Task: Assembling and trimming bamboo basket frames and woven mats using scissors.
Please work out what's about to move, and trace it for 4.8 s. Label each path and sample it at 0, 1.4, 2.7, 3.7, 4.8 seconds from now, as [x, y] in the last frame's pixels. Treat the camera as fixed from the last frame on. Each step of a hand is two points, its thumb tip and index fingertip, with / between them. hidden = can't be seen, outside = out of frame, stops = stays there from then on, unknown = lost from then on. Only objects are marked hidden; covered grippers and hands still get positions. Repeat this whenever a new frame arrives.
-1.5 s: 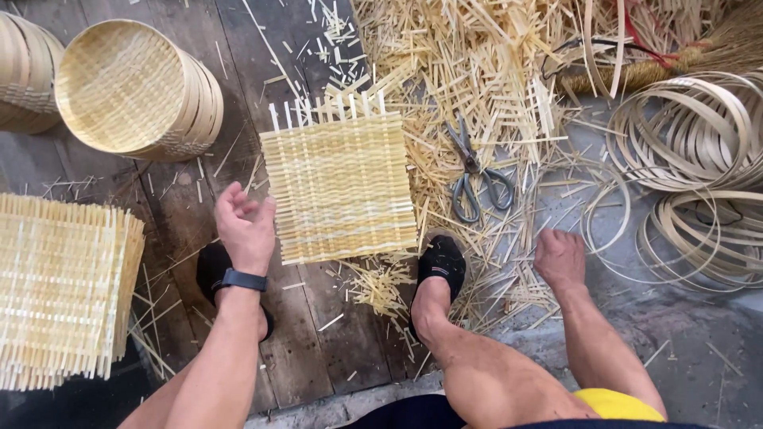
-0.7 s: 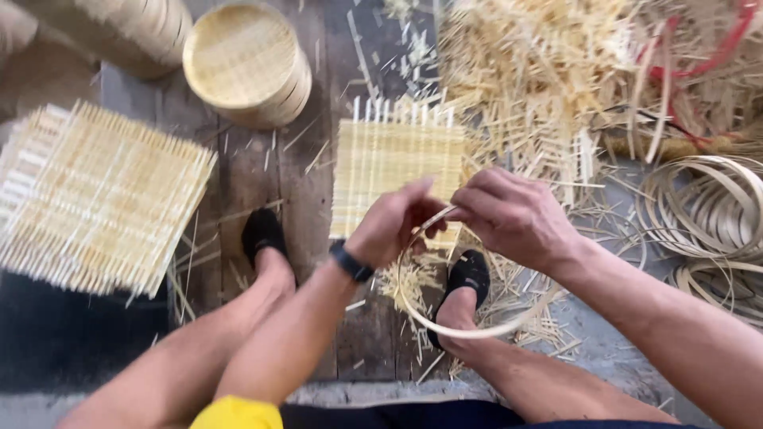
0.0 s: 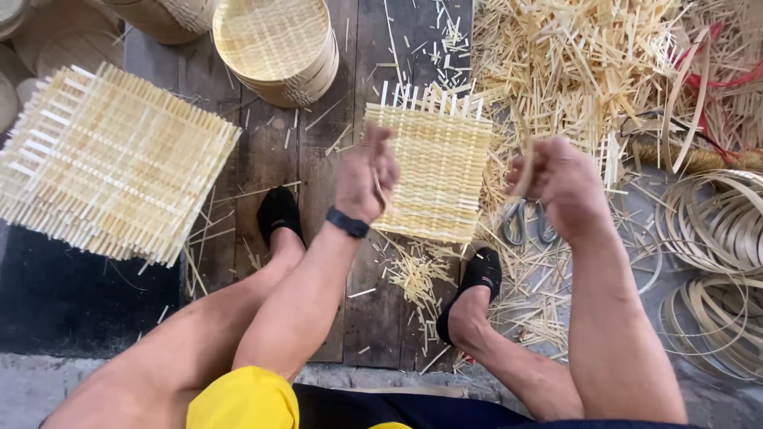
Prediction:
woven bamboo mat (tray base): [429, 173] [429, 173] [429, 173] [418, 187] [412, 186]
thin bamboo hoop: [451, 167] [408, 181] [413, 189] [412, 207] [397, 189]
left hand: [369, 126]/[386, 137] [357, 172]/[352, 161] [361, 176]/[357, 172] [417, 141]/[414, 143] [393, 243]/[407, 228]
right hand: [549, 137]/[523, 145] [459, 178]/[467, 171] [464, 189]/[472, 184] [429, 145]/[429, 143] [500, 237]/[527, 222]

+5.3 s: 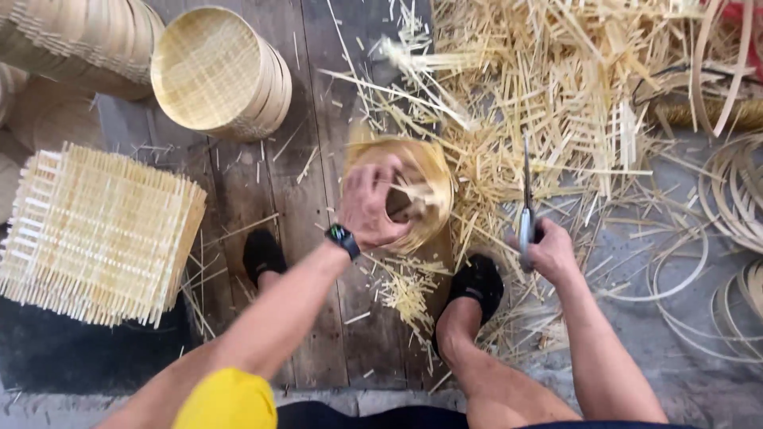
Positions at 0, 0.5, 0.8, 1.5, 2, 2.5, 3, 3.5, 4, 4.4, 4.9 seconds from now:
woven bamboo mat (tray base): [399, 193] [381, 196] [383, 194] [396, 204] [406, 210] [405, 213] [405, 215] [397, 217] stops
thin bamboo hoop: [399, 195] [381, 198] [383, 196] [397, 206] [406, 213] [406, 213] [405, 217] [398, 217] stops
large metal scissors: [527, 212] [448, 223] [492, 221] [488, 214] [480, 198] [475, 204] [478, 202] [474, 201] [479, 200] [483, 194] [475, 197]
round wooden mold with block base: [399, 197] [386, 197] [386, 194] [398, 204] [407, 210] [409, 214] [410, 218] [402, 219] [404, 219] [404, 219] [398, 218]
left hand: [412, 233]/[412, 168] [406, 205]/[356, 159] [412, 213]/[352, 163] [427, 218]/[366, 177] [424, 233]/[379, 174] [417, 248]/[392, 175] [410, 257]/[406, 181] [403, 269]/[416, 179] [408, 249]/[408, 184] [438, 239]/[390, 186] [410, 250]/[420, 203]
right hand: [508, 240]/[526, 234] [431, 236]/[444, 253] [476, 239]/[506, 243] [495, 232]/[520, 226] [484, 217]/[518, 199] [483, 223]/[504, 203] [481, 207]/[508, 205] [499, 212]/[506, 205] [495, 211]/[514, 204] [488, 212]/[517, 198] [491, 211]/[510, 201]

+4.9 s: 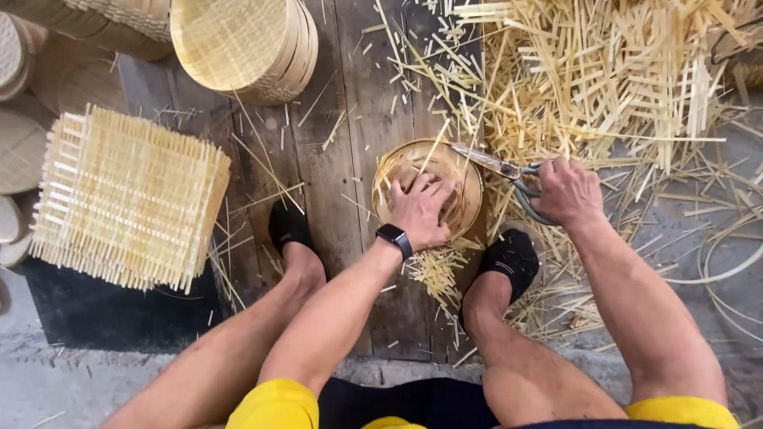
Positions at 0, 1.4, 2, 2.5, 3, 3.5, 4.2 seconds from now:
woven bamboo mat (tray base): [428, 192] [431, 189] [435, 193] [441, 202] [444, 214] [444, 213] [438, 183]
thin bamboo hoop: [428, 192] [431, 189] [435, 193] [441, 202] [444, 214] [444, 213] [438, 183]
large metal scissors: [513, 172] [512, 166] [505, 169] [520, 168] [571, 165] stops
round wooden mold with block base: [429, 192] [434, 189] [436, 195] [441, 204] [443, 217] [443, 215] [440, 181]
left hand: [441, 226]/[453, 177] [430, 208]/[434, 154] [421, 218]/[463, 189] [425, 235]/[470, 214] [442, 161]/[435, 157] [413, 157]/[402, 148] [403, 217]/[408, 216]
right hand: [529, 187]/[551, 177] [520, 187]/[552, 173] [515, 187]/[542, 169] [527, 190]/[554, 192] [503, 203]/[511, 193] [489, 209]/[498, 207] [477, 217]/[472, 216]

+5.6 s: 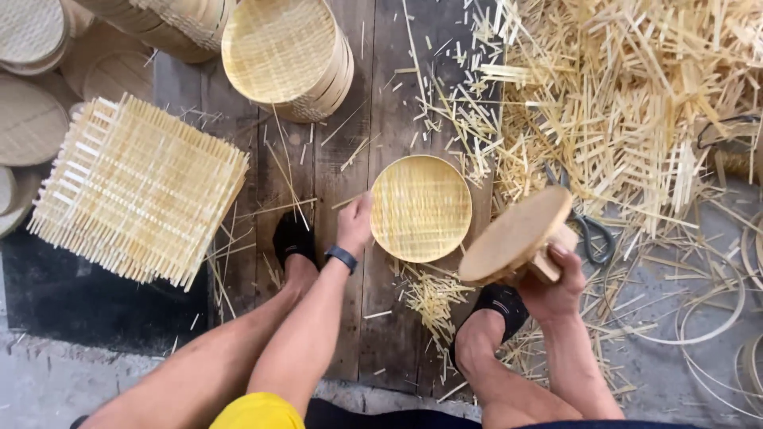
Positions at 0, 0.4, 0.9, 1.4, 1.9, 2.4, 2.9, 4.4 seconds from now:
woven bamboo mat (tray base): [421, 209] [346, 90] [241, 37] [245, 30] stops
thin bamboo hoop: [421, 209] [346, 90] [241, 37] [245, 30] stops
round wooden mold with block base: [520, 237] [541, 245] [532, 248] [532, 250] [532, 250] [534, 252] [521, 241] [467, 203]
left hand: [364, 194]/[373, 198] [339, 144]/[340, 142] [283, 82]/[287, 90] [298, 133]/[269, 130] [288, 97]/[281, 75] [294, 93]/[303, 89] [314, 99]/[313, 83] unknown
right hand: [559, 249]/[532, 222] [578, 256]/[551, 227] [568, 258]/[546, 232] [568, 262]/[545, 235] [571, 262]/[546, 237] [575, 259]/[550, 236] [550, 253]/[533, 226] [591, 201]/[554, 198]

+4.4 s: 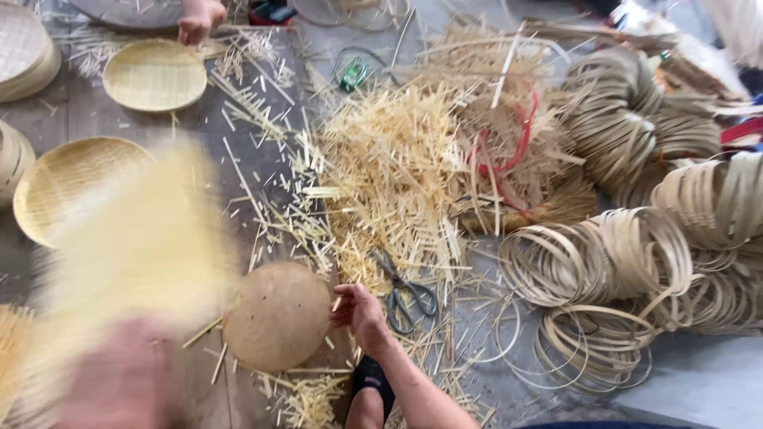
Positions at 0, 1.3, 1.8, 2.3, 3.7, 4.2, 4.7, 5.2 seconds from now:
square woven bamboo mat: hidden [287, 313] [282, 304] [281, 304] [277, 304] [278, 300] [272, 298] [272, 298]
woven bamboo mat with protruding white strips: hidden [278, 301] hidden hidden outside stops
thin bamboo hoop: hidden hidden hidden hidden hidden hidden [475, 308] [372, 278]
right hand: [360, 284]/[340, 291] [351, 286]/[351, 294] [330, 294]/[341, 285] [330, 296]/[339, 285] [323, 305]/[333, 305] [321, 299]/[333, 301] [453, 349]/[459, 335] [402, 365]/[400, 351]

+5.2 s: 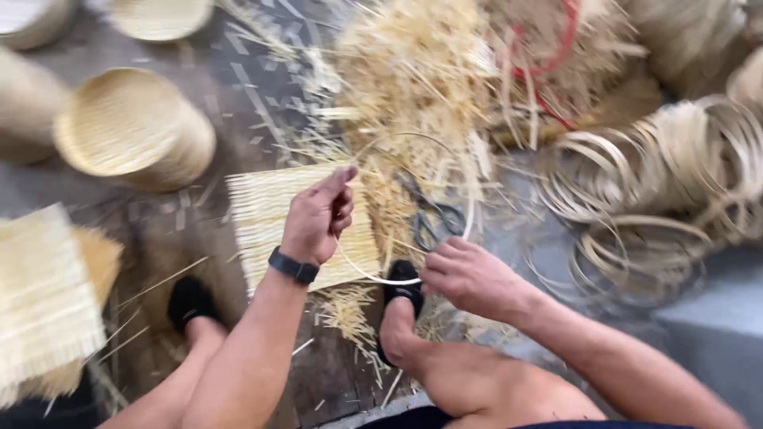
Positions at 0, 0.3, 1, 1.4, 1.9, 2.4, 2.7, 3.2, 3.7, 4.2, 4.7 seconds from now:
square woven bamboo mat: [292, 226] [292, 226] [292, 226] [292, 226] [292, 226] [292, 226] [292, 226] [292, 226] [292, 226] [312, 214] [305, 241]
thin bamboo hoop: [403, 207] [403, 262] [373, 231] [349, 227] [324, 222] [317, 235] [317, 237] [323, 240] [323, 236] [330, 229] [325, 250]
left hand: [339, 179]/[356, 177] [331, 227]/[339, 247] [264, 205]/[304, 214] [250, 204]/[265, 218] [236, 223]/[245, 224] [258, 256]/[257, 252] [255, 252]/[252, 244] [267, 256]/[261, 254] [264, 255]/[257, 252] [292, 190]/[299, 188] [296, 195]/[293, 210]
right hand: [432, 294]/[430, 281] [355, 221]/[357, 209] [370, 176]/[368, 163] [390, 177]/[374, 199] [363, 209]/[366, 205] [354, 224]/[359, 217] [356, 228]/[361, 219] [362, 229]/[366, 223] [358, 218]/[364, 213] [295, 291]/[286, 250] [310, 194]/[311, 203]

